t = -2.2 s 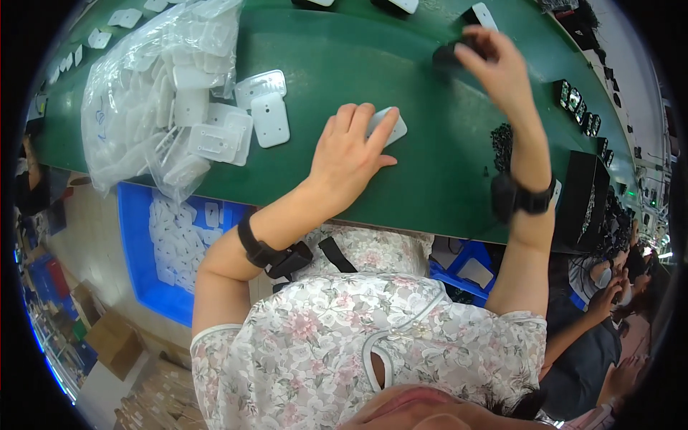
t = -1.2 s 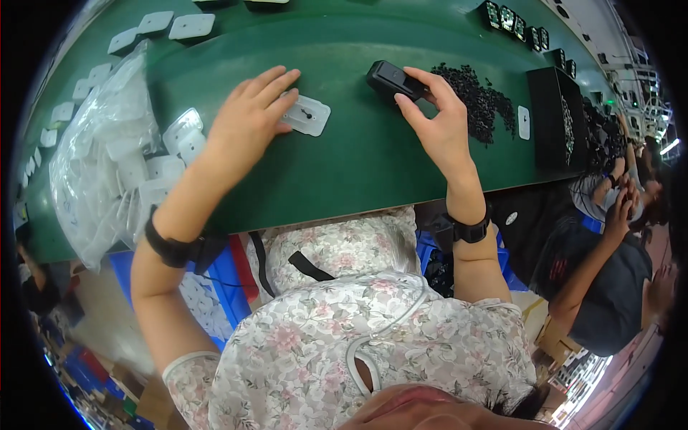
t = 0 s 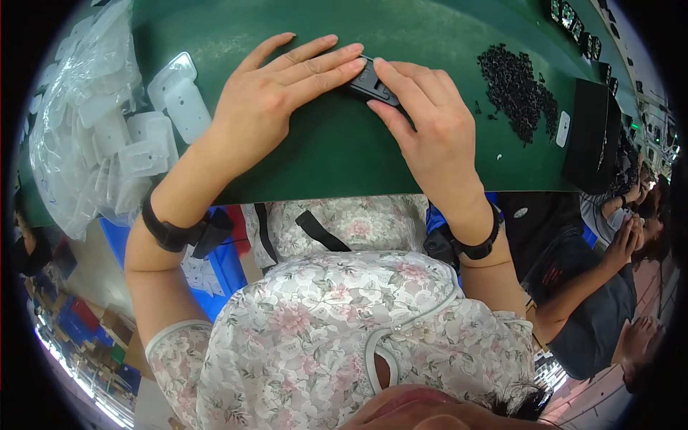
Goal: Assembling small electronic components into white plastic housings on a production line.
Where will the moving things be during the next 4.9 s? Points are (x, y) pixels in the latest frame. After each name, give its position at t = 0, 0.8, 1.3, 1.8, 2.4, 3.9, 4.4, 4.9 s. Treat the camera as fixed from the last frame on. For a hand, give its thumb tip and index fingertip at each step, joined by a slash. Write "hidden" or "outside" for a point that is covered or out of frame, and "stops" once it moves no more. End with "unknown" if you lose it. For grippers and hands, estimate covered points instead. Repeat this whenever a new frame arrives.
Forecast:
black device housing: (371, 82) (367, 87) outside outside outside stops
left hand: (300, 83)/(357, 59) (322, 101)/(358, 68) (413, 41)/(392, 22) (185, 158)/(172, 138) (199, 194)/(189, 195) (151, 211)/(138, 205) (148, 231)/(133, 230) (95, 289)/(83, 300)
right hand: (380, 105)/(379, 64) (380, 102)/(377, 63) (422, 10)/outside outside outside (501, 14)/(491, 6) (537, 11)/(528, 3) outside

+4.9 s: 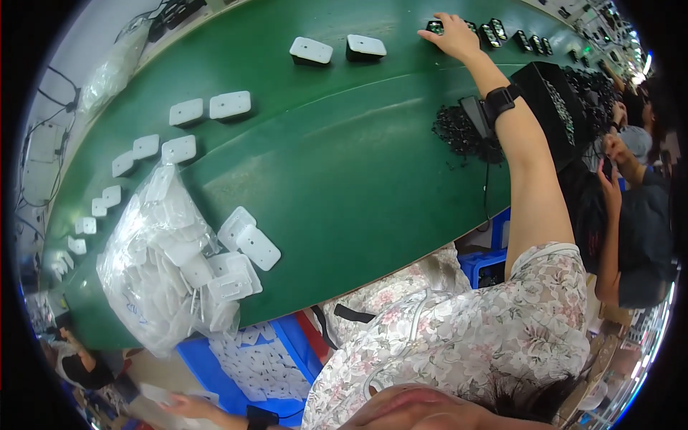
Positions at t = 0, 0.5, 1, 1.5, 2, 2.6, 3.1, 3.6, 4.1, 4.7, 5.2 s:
black device housing: (436, 29) (438, 44) (396, 149) (394, 156) (405, 153) (350, 143) (352, 142) (348, 104) (309, 118) (263, 138) (263, 138)
white plastic cover: (161, 396) (301, 125) (306, 148) (315, 139) (338, 147) (349, 159) (353, 140) (357, 120) (273, 129) (239, 132) (239, 132)
black device housing: (438, 49) (438, 49) (438, 49) (438, 49) (438, 49) (438, 49) (438, 49) (438, 49) (438, 49) (438, 49) (408, 66)
white plastic cover: hidden hidden (287, 162) hidden hidden (270, 174) (270, 174) (270, 174) (285, 177) (295, 177) (343, 169)
white plastic cover: hidden hidden (295, 185) hidden hidden hidden (282, 204) stops
left hand: (168, 392)/(155, 400) (277, 157)/(283, 117) (277, 187)/(290, 142) (308, 147)/(310, 115) (315, 128)/(349, 117) (310, 152)/(338, 123) (332, 159)/(347, 130) (360, 139)/(352, 133) (282, 196)/(266, 176) (299, 195)/(282, 158) (333, 173)/(343, 141)
right hand: (424, 34)/(436, 12) (427, 39)/(432, 21) (391, 154)/(396, 129) (398, 158)/(393, 138) (405, 152)/(408, 126) (365, 146)/(358, 125) (371, 149)/(363, 131) (360, 122)/(358, 100) (271, 127)/(269, 115) (323, 78)/(328, 60) (398, 60)/(406, 50)

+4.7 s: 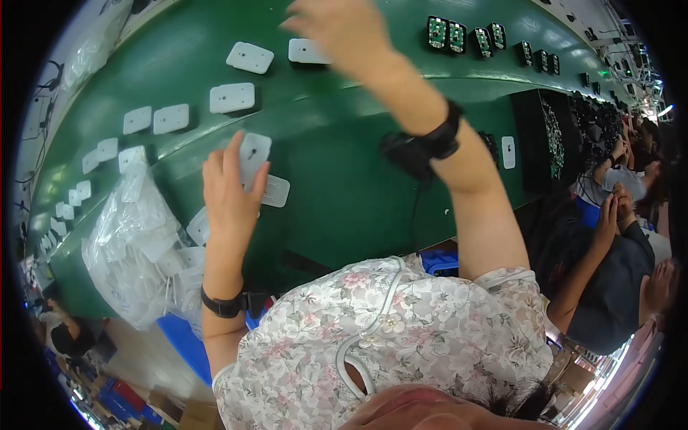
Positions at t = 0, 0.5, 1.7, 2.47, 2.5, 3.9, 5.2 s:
black device housing: (436, 31) (407, 28) (339, 108) (330, 139) (332, 137) (313, 52) (313, 52)
white plastic cover: (253, 157) (308, 142) (319, 135) hidden hidden (300, 39) (300, 39)
black device housing: (457, 37) (457, 37) (457, 37) (457, 37) (457, 37) (439, 42) (305, 171)
white plastic cover: (273, 190) (273, 190) (273, 190) (273, 190) (273, 190) (274, 183) (304, 162)
left hand: (263, 163)/(244, 128) (300, 139)/(314, 107) (304, 136)/(313, 100) (308, 155)/(324, 124) (312, 151)/(323, 121) (269, 202)/(272, 166) (287, 151)/(292, 124)
right hand: (300, 34)/(308, 13) (399, 14)/(412, 4) (363, 106)/(361, 82) (351, 140)/(339, 120) (349, 135)/(340, 114) outside (334, 151)/(327, 132)

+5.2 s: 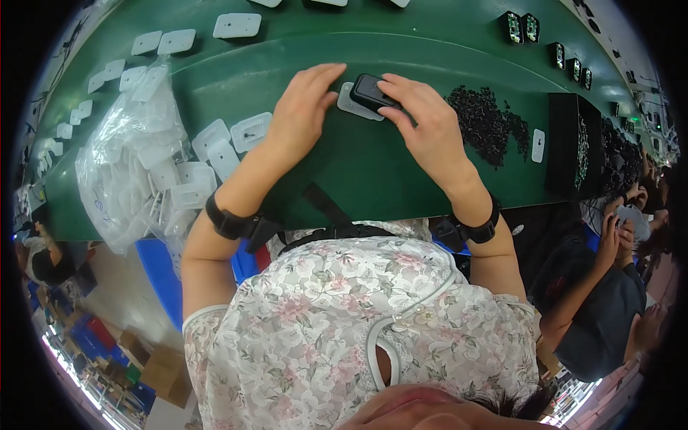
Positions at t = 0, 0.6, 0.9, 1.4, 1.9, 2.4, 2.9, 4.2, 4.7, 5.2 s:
black device housing: (374, 94) (353, 97) (371, 90) (430, 9) (444, 22) (418, 16) stops
white plastic cover: (359, 103) (388, 70) (404, 52) (433, 22) (451, 11) (425, 5) stops
black device housing: (512, 27) (512, 27) (512, 27) (512, 27) (512, 27) (507, 30) (414, 106) (337, 103) (348, 77) (463, 12)
white plastic cover: (251, 131) (251, 131) (251, 131) (251, 131) (270, 135) (321, 114) (327, 100) hidden hidden (473, 16)
left hand: (333, 102)/(347, 73) (320, 128)/(349, 98) (342, 110)/(355, 79) (317, 137)/(313, 98) (263, 164)/(269, 122) (296, 109)/(328, 75) (316, 115)/(326, 85) (300, 129)/(327, 94) (332, 98)/(334, 69) (323, 111)/(318, 75)
right hand: (388, 107)/(387, 83) (374, 122)/(367, 99) (378, 103)/(375, 77) (423, 41)/(426, 5) (428, 33)/(412, 6) (498, 27)/(507, 19) (421, 119)/(426, 94) (353, 116)/(336, 91) (350, 84)/(353, 52) (462, 24)/outside

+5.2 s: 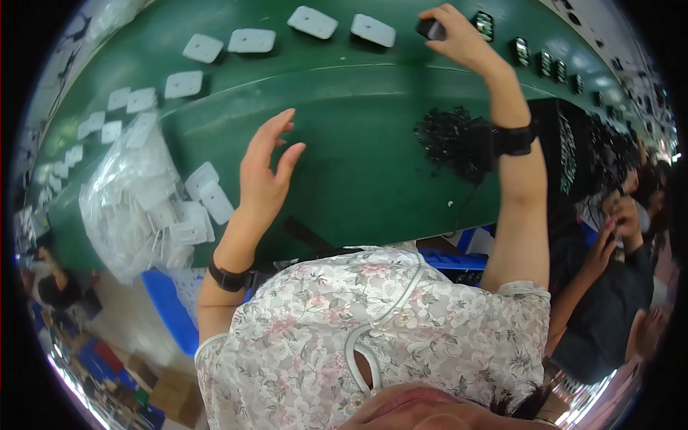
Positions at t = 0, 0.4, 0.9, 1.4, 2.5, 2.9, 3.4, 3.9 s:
black device housing: (429, 28) (462, 34) (421, 37) stops
white plastic cover: (439, 31) (473, 31) (428, 28) stops
white plastic cover: (200, 178) (200, 178) (205, 177) (251, 142) (339, 150) (326, 131) (334, 173) (320, 137)
small black plastic pin: hidden hidden hidden hidden (343, 141) (340, 133) (331, 136) (321, 138)
left hand: (299, 145)/(291, 112) (209, 181)/(197, 166) (196, 180)/(193, 155) (236, 140)/(230, 137) (335, 148)/(339, 145) (321, 145)/(322, 132) (329, 154)/(331, 165) (316, 144)/(317, 135)
right hand: (430, 40)/(427, 16) (468, 41)/(446, 5) (468, 93)/(473, 78) (432, 124)/(437, 121) (351, 141)/(352, 132) (353, 139)/(357, 133) (331, 139)/(335, 130) (335, 144)/(338, 138)

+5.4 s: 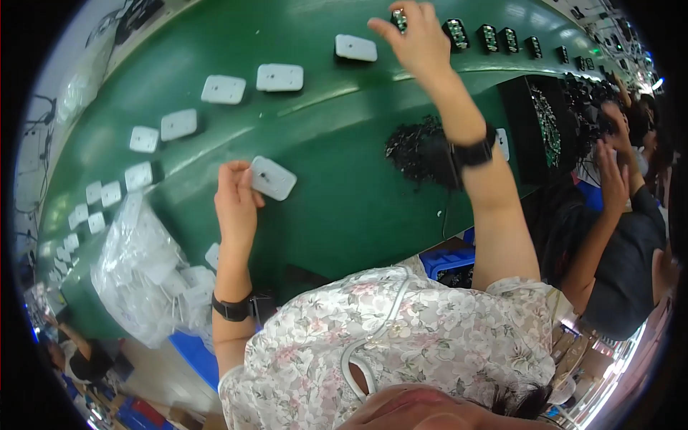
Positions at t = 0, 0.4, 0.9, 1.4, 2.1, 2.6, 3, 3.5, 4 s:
white plastic cover: (272, 177) (263, 180) (294, 178) (295, 186) (298, 198) (298, 198) (298, 199) (298, 199) (291, 199)
black device housing: (400, 20) (394, 24) (334, 180) (286, 186) (289, 186) (287, 188) (292, 185) (287, 188) (282, 189)
small black plastic pin: (264, 178) (259, 178) (298, 176) hidden hidden hidden hidden hidden hidden
left hand: (250, 172)/(252, 168) (270, 180)/(245, 165) (280, 192)/(280, 167) (268, 203)/(281, 170) (271, 205)/(283, 174) (263, 213)/(282, 180) (276, 211)/(285, 177) (270, 209)/(282, 176) (255, 199)/(279, 171)
right hand: (369, 31)/(388, 17) (384, 28)/(391, 13) (352, 185)/(342, 164) (311, 188)/(295, 172) (317, 190)/(295, 174) (315, 195)/(293, 180) (319, 192)/(296, 178) (315, 189)/(294, 175) (312, 188)/(293, 174)

